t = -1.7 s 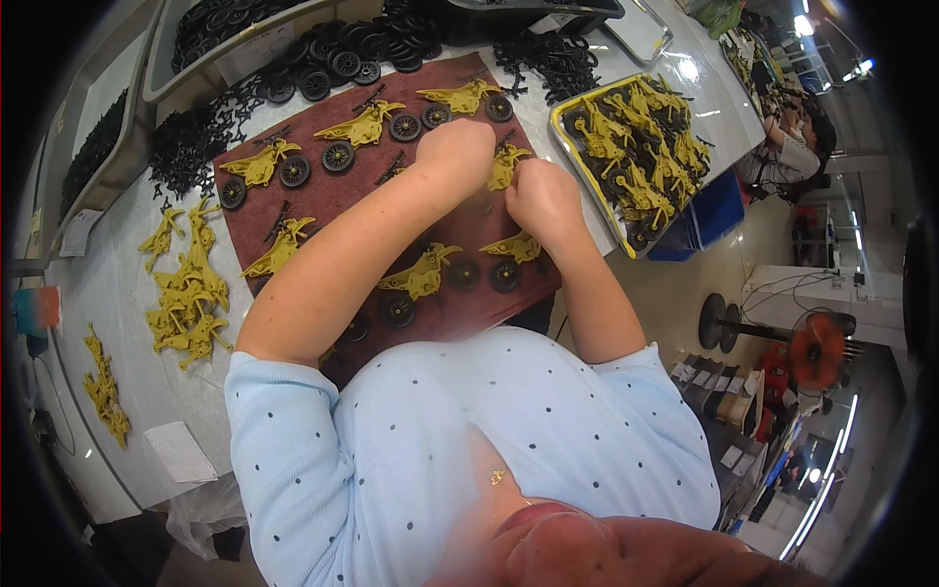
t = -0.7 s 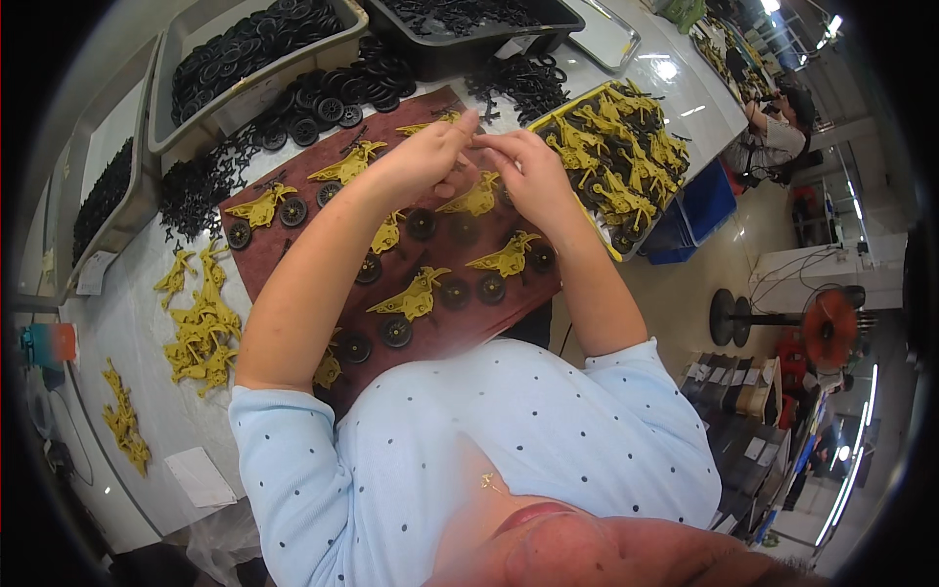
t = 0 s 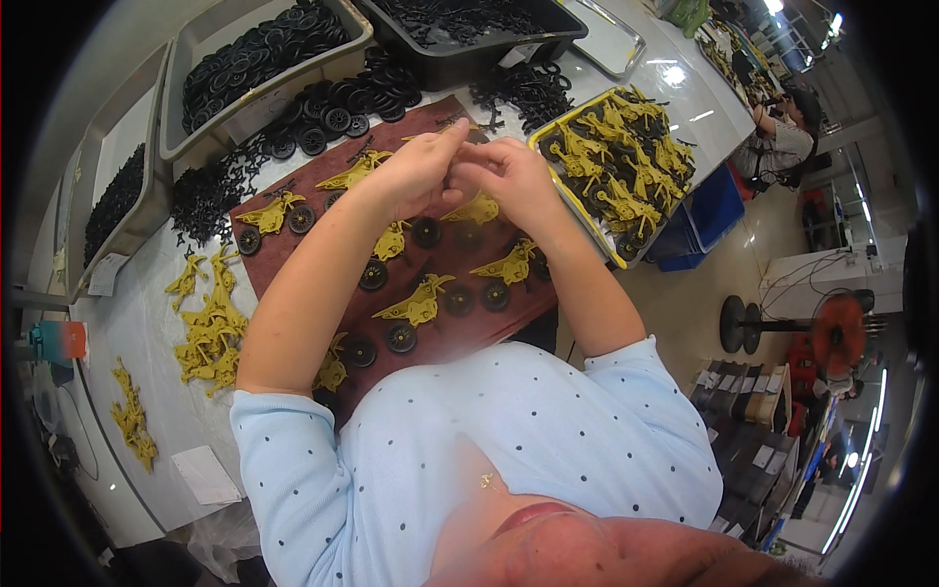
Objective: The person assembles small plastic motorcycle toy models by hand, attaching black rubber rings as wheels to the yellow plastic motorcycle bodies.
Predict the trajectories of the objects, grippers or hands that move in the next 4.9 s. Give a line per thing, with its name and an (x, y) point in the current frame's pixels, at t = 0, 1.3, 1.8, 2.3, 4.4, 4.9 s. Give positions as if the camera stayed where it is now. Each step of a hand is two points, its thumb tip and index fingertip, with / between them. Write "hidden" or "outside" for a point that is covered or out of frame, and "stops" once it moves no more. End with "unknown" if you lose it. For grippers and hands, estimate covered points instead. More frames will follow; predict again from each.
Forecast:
left hand: (466, 125)/(479, 161) (432, 146)/(421, 142) (435, 144)/(427, 136) (421, 97)/(427, 121) (357, 170)/(351, 154) (361, 171)/(352, 155)
right hand: (465, 166)/(466, 153) (469, 150)/(472, 151) (467, 150)/(475, 145) (442, 124)/(435, 115) (388, 179)/(399, 176) (387, 181)/(397, 168)

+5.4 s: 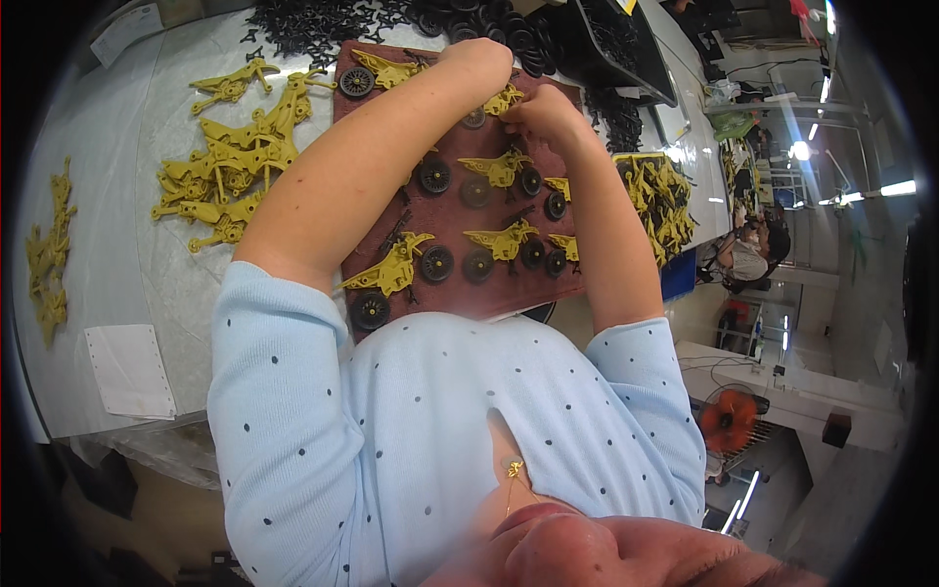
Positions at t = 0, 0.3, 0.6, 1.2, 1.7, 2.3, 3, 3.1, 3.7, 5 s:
small black plastic toy part: hidden hidden hidden hidden (461, 67) (411, 55) (423, 59) (415, 75) hidden hidden
left hand: (486, 93)/(487, 73) (485, 91)/(486, 71) (480, 80)/(485, 71) (500, 80)/(482, 68) (516, 21)/(477, 35) (404, 60)/(402, 58) (386, 48)/(388, 48) (368, 53)/(370, 46) (354, 72)/(358, 69) (366, 77)/(368, 72)
right hand: (504, 115)/(513, 125) (517, 111)/(528, 126) (507, 118)/(514, 126) (519, 105)/(526, 116) (439, 70)/(442, 57) (422, 56)/(416, 52) (427, 62)/(427, 54) (417, 81)/(424, 74) (422, 94)/(424, 95) (411, 97)/(423, 97)

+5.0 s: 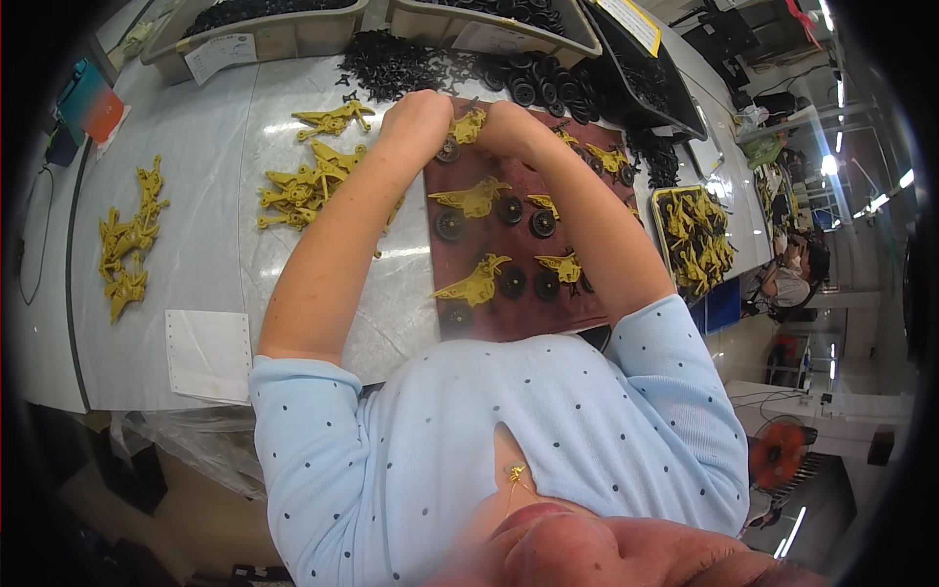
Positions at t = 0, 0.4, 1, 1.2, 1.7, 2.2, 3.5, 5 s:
yellow motorcycle body half shell: hidden hidden hidden hidden hidden (334, 163) (499, 254) (474, 282)
left hand: (445, 125)/(445, 121) (438, 127)/(445, 116) (364, 63)/(379, 46) (373, 49)/(388, 32) (365, 128)/(353, 117) (360, 154)/(348, 133) (481, 284)/(474, 239) (467, 312)/(459, 281)
right hand: (483, 144)/(491, 144) (481, 134)/(497, 132) (622, 220)/(617, 217) (632, 236)/(629, 231) (631, 235)/(627, 231) (615, 242)/(613, 238) (519, 248)/(504, 230) (487, 283)/(487, 249)

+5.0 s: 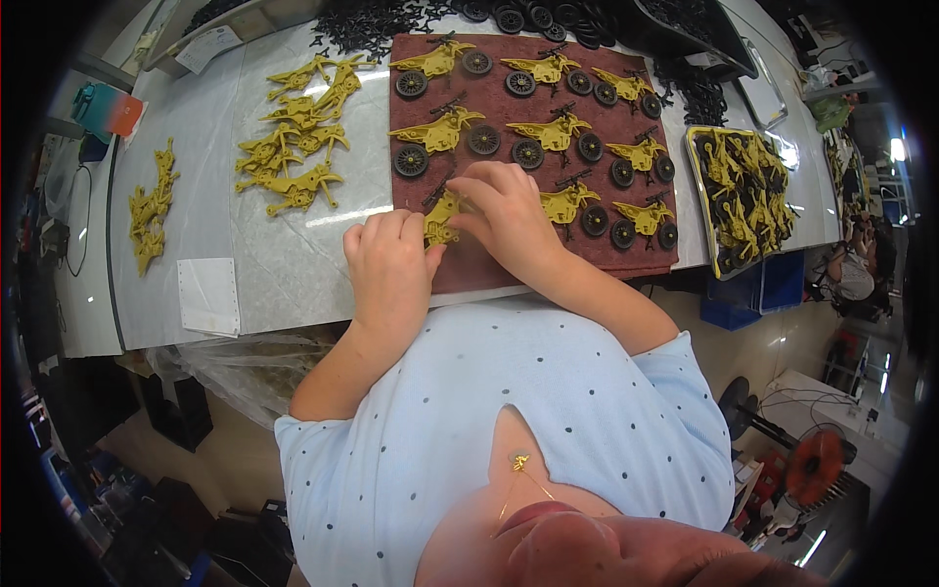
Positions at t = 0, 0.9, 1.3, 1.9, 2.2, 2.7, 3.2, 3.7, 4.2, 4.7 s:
yellow motorcycle body half shell: (442, 220) (440, 219) (444, 218) (442, 219) (437, 223) (431, 219) (442, 238) (429, 210) (429, 231) (428, 236)
left hand: (438, 253)/(423, 219) (437, 244)/(430, 208) (442, 249)/(429, 211) (433, 244)/(430, 208) (429, 241)/(426, 206) (423, 233)/(424, 206) (427, 250)/(431, 223) (415, 251)/(420, 236) (419, 263)/(391, 195) (411, 246)/(409, 222)
right hand: (460, 221)/(454, 184) (473, 241)/(450, 202) (477, 235)/(461, 193) (467, 247)/(443, 208) (455, 222)/(441, 203) (452, 216)/(439, 204) (465, 241)/(446, 217) (469, 278)/(460, 172) (461, 235)/(459, 194) (451, 248)/(448, 208)

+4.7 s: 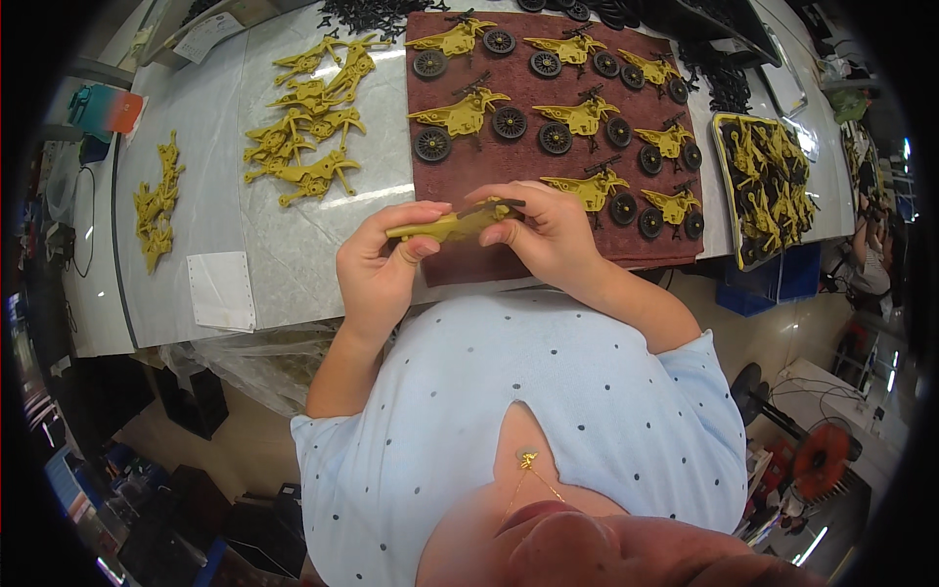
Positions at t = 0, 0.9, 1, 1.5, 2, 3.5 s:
yellow toy motorcycle with black wheels: (453, 225) (472, 233) (454, 230) (463, 233) (460, 219) (440, 235)
left hand: (437, 239)/(433, 212) (440, 256)/(438, 223) (437, 256)/(429, 224) (437, 256)/(430, 221) (443, 255)/(426, 162) (359, 203)/(342, 163)
right hand: (478, 239)/(474, 197) (499, 181)/(476, 231) (513, 173)/(479, 241) (508, 180)/(475, 254) (482, 243)/(480, 209) (472, 225)/(483, 203)

